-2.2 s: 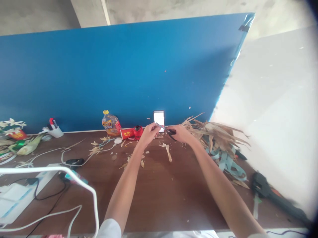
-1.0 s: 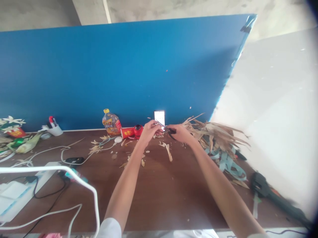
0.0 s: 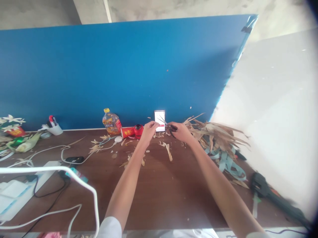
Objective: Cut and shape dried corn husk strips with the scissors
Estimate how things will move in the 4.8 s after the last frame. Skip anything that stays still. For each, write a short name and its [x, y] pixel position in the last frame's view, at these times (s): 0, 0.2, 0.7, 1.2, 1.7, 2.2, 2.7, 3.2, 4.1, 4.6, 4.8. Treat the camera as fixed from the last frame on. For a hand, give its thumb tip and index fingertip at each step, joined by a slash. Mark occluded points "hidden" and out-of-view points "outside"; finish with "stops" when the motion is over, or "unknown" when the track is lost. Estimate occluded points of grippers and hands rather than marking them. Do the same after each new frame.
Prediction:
right hand: [172, 130]/[167, 127] [173, 131]/[167, 127] [171, 132]/[167, 130] [171, 131]/[167, 130] [171, 131]/[167, 130] [170, 133]/[167, 132] [170, 132]/[167, 132] [170, 131]/[168, 131] [172, 133]/[170, 134] [170, 134]/[165, 131] [172, 132]/[168, 133]

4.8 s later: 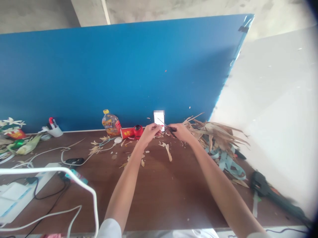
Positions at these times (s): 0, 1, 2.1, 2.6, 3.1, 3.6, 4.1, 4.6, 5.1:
right hand: [171, 132]/[167, 133] [174, 135]/[170, 136] [169, 129]/[168, 125] [169, 131]/[167, 129] [171, 133]/[169, 136] [170, 133]/[167, 134] [170, 137]/[165, 135] [168, 134]/[165, 135] [171, 134]/[168, 136]

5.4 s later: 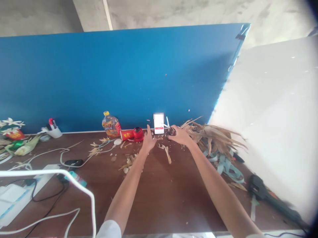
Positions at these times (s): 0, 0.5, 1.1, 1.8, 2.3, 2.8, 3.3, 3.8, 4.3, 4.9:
dried corn husk strip: [168, 155] [168, 155] [166, 135] [165, 132] [166, 134] [166, 134] [166, 133] [166, 131] stops
left hand: [158, 138]/[152, 128] [170, 157]/[167, 150] [165, 136]/[165, 140] [169, 137]/[165, 136] [168, 135]/[167, 136] [166, 138]/[166, 132] [166, 136]/[166, 135] [168, 135]/[167, 133] [165, 133]/[162, 130] [166, 133]/[162, 129]
right hand: [169, 136]/[170, 128] [172, 133]/[172, 129] [171, 130]/[172, 128] [169, 129]/[171, 125] [169, 132]/[168, 126] [169, 131]/[170, 121] [169, 134]/[168, 123] [170, 131]/[169, 122] [171, 131]/[169, 124] [173, 136]/[169, 131]

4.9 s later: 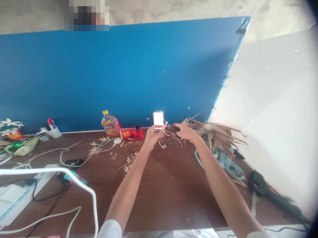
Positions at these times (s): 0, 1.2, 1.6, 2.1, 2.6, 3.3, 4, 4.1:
black-handled scissors: [173, 128] [173, 131] [173, 132] [175, 135] [175, 135] [177, 128] [172, 126] [171, 126]
dried corn husk strip: [163, 128] [163, 127] [163, 130] [162, 135] [163, 134] [158, 128] [165, 131] [165, 131]
left hand: [166, 131]/[162, 127] [164, 128]/[164, 133] [165, 131]/[160, 124] [165, 135]/[167, 129] [166, 137]/[168, 130] [160, 128]/[160, 126] [170, 135]/[169, 130] [170, 135]/[169, 129]
right hand: [173, 134]/[169, 129] [169, 138]/[166, 135] [172, 140]/[167, 136] [173, 142]/[169, 140] [177, 142]/[174, 143] [182, 134]/[179, 135] [168, 132]/[168, 124] [168, 132]/[167, 124]

